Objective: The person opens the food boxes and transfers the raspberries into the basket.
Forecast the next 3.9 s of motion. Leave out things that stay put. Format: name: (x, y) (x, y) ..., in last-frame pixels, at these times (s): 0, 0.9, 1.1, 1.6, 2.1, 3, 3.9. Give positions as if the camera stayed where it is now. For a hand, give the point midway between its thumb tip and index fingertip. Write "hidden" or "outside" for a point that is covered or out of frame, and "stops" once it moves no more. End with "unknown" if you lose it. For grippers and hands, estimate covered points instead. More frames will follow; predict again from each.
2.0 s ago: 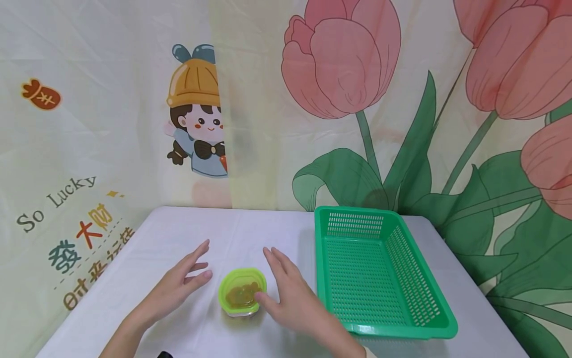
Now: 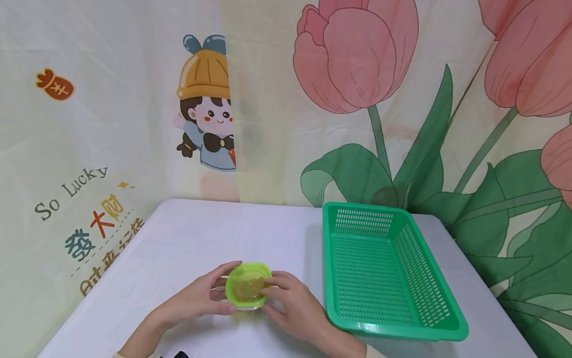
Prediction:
lime green plastic lid: (249, 283) (248, 283) (248, 284) (248, 284) (247, 282) (258, 256) (265, 249)
right hand: (248, 297) (250, 300) (249, 301) (250, 300) (249, 298) (257, 264) (263, 252)

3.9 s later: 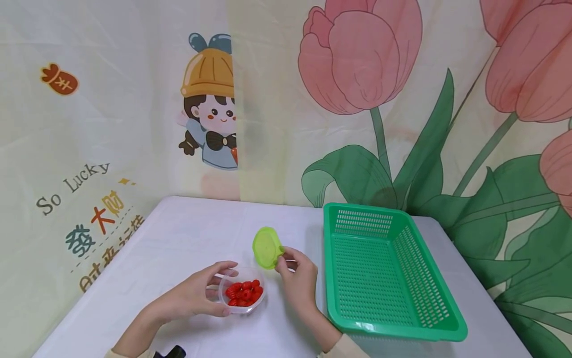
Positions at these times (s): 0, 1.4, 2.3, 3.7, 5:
right hand: (265, 250) (269, 256) (255, 253) (233, 276) (233, 289)

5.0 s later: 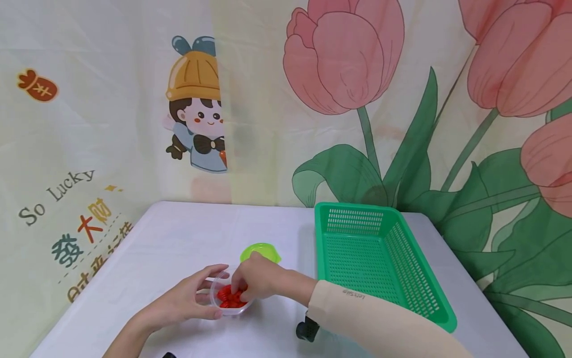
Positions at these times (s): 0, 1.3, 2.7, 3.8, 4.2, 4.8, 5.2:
red raspberry: hidden (307, 215) (334, 239) (334, 246) stops
right hand: (224, 293) (292, 218) (319, 238) (319, 239) (312, 223) (277, 239) (261, 252)

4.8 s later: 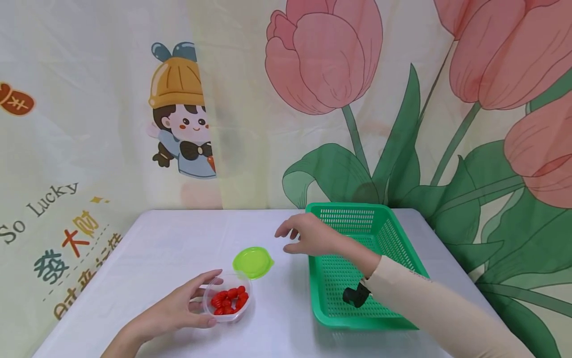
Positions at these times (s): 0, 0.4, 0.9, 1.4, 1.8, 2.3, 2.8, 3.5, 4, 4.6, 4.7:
red raspberry: hidden hidden hidden hidden hidden hidden hidden (231, 292) (243, 266) (294, 226) (303, 223)
right hand: (267, 242) (251, 257) (231, 270) (223, 279) (221, 282) (219, 289) (219, 290) (219, 287) (230, 265) (279, 227) (288, 224)

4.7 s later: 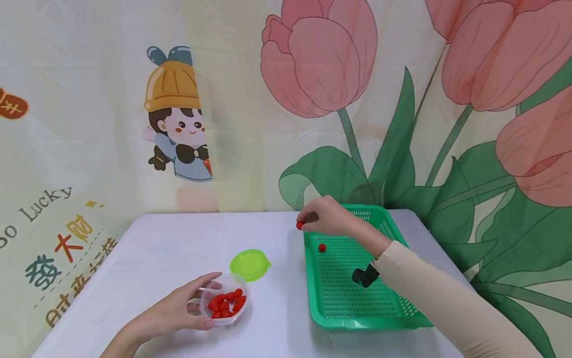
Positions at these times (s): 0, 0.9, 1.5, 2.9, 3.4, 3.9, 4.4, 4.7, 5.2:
red raspberry: (299, 225) (330, 238) (331, 245) stops
right hand: (285, 226) (314, 237) (315, 243) (313, 238) (287, 235) (252, 250) (231, 270) (226, 278) (218, 289)

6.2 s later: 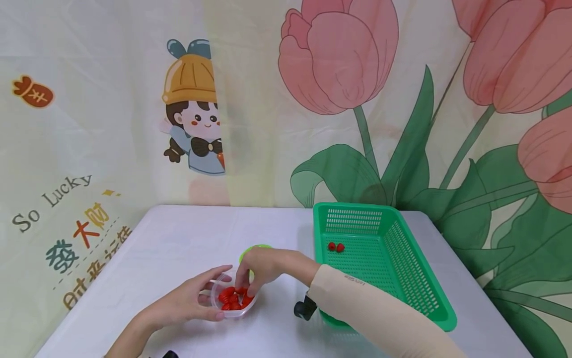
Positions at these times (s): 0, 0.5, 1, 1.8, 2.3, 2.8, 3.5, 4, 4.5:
red raspberry: hidden hidden hidden hidden hidden hidden hidden (235, 296) (285, 252)
right hand: (229, 289) (223, 298) (222, 302) (224, 302) (224, 303) (223, 302) (222, 303) (224, 291) (271, 253)

